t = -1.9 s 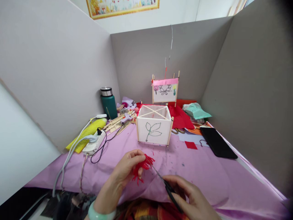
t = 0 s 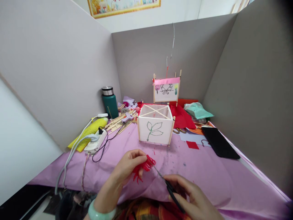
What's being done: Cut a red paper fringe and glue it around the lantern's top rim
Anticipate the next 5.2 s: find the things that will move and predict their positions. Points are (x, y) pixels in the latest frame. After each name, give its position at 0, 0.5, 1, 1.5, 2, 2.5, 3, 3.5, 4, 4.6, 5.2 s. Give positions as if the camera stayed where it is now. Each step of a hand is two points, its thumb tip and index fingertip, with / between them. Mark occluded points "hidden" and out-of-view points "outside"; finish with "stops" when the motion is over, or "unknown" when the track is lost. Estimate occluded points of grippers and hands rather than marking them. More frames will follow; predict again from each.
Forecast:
right hand: (170, 192)/(161, 179) (171, 191)/(161, 180) (170, 193)/(160, 183) (171, 196)/(160, 182) (170, 194)/(160, 181) (170, 193)/(161, 184) (169, 193)/(162, 185) stops

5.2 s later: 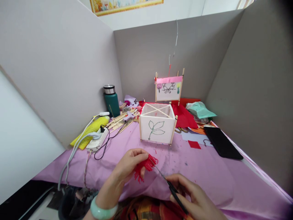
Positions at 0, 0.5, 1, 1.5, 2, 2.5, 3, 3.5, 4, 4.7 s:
red paper fringe strip: (146, 164) (146, 164) (143, 162) (143, 160) (150, 173) (154, 161) (154, 155) (148, 155) (150, 152) (152, 163)
black-handled scissors: (169, 183) (169, 183) (179, 173) (189, 162) (203, 167) stops
left hand: (150, 155)/(150, 161) (150, 155)/(149, 161) (146, 152)/(145, 157) (144, 155)/(143, 157) (147, 168)/(148, 169) (154, 156)/(152, 158) (151, 152)/(150, 155) (142, 148)/(143, 148) (139, 153)/(144, 145) (136, 150)/(138, 148)
right hand: (170, 194)/(163, 185) (171, 192)/(163, 185) (187, 182)/(179, 170) (191, 164)/(189, 164) (162, 155)/(157, 149) (169, 151)/(167, 147) (171, 149)/(167, 147) (167, 152)/(166, 155) (173, 156)/(173, 160) (178, 163)/(176, 168)

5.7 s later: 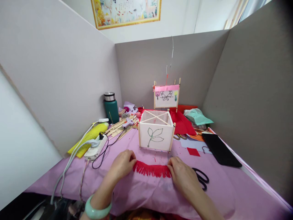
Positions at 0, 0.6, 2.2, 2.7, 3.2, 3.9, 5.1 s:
lilac hot glue gun: (128, 122) (128, 122) (145, 141) (170, 175) (196, 183) (189, 184) (186, 179)
left hand: (134, 160)/(135, 162) (101, 137)/(102, 138) (134, 160)/(133, 152) (159, 201)/(157, 185) (164, 199)/(171, 192) (174, 187)/(173, 174) (136, 168)/(139, 165)
right hand: (172, 165)/(170, 168) (175, 169)/(175, 165) (168, 187)/(162, 178) (165, 193)/(158, 185) (186, 187)/(179, 181) (181, 181)/(180, 203) (176, 179)/(176, 191)

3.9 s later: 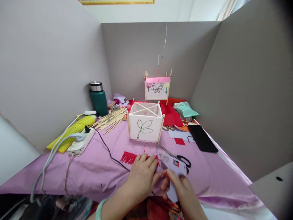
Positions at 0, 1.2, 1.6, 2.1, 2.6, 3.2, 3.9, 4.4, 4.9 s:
red paper fringe strip: (136, 158) (142, 160) (146, 159) (135, 157) stops
lilac hot glue gun: (174, 169) (171, 165) (171, 165) (171, 164) (170, 164) (172, 163) (170, 162) (171, 162) (168, 162)
left hand: (160, 173)/(160, 162) (124, 159)/(128, 156) (140, 165)/(146, 161) (155, 170)/(157, 163) (156, 172)/(158, 162) stops
right hand: (167, 168)/(165, 186) (163, 166)/(162, 177) (162, 166)/(162, 177) (162, 166)/(162, 177) (161, 166)/(161, 177) (162, 164)/(164, 181) (161, 164)/(163, 179) (162, 164)/(165, 179) (160, 165)/(164, 182)

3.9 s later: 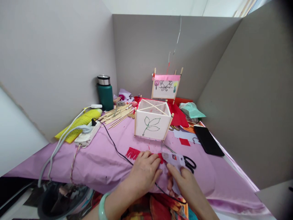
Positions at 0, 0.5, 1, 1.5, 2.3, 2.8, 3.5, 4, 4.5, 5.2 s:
lilac hot glue gun: (175, 162) (177, 162) (174, 161) (174, 161) (167, 158) (148, 153) (136, 149) (134, 149) (138, 148) (113, 128)
left hand: (162, 170)/(163, 162) (162, 170)/(163, 162) (162, 171)/(163, 162) (162, 171)/(163, 163) (138, 158)/(142, 151) (129, 154)/(132, 150) (128, 154)/(130, 152) (127, 154)/(131, 152) (127, 154)/(130, 153) (119, 140)/(120, 142)
right hand: (166, 163)/(168, 177) (168, 163)/(170, 178) (165, 164)/(169, 180) (167, 163)/(170, 179) (160, 160)/(163, 186) (143, 156)/(144, 170) (135, 153)/(136, 165) (133, 152)/(135, 165) (136, 150)/(136, 161) (135, 142)/(134, 139)

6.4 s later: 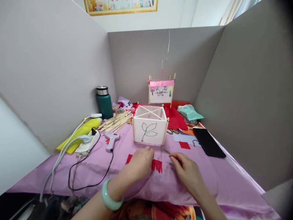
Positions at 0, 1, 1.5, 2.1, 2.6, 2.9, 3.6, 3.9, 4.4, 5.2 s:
red paper fringe strip: (153, 164) (127, 185) (135, 177) (145, 152) (153, 123) (154, 124) (153, 130) (152, 131) (151, 133) (150, 134)
left hand: (150, 157)/(152, 159) (106, 163)/(111, 184) (134, 169)/(135, 181) (148, 149)/(148, 148) (157, 118)/(158, 120) (157, 118)/(158, 120) (159, 120)/(164, 122) stops
right hand: (173, 157)/(169, 158) (139, 180)/(129, 186) (147, 165)/(140, 175) (157, 148)/(158, 153) (163, 122)/(163, 127) (164, 122)/(164, 126) (164, 121)/(165, 126) (167, 122)/(168, 125) (172, 126)/(167, 118) (170, 127)/(165, 118)

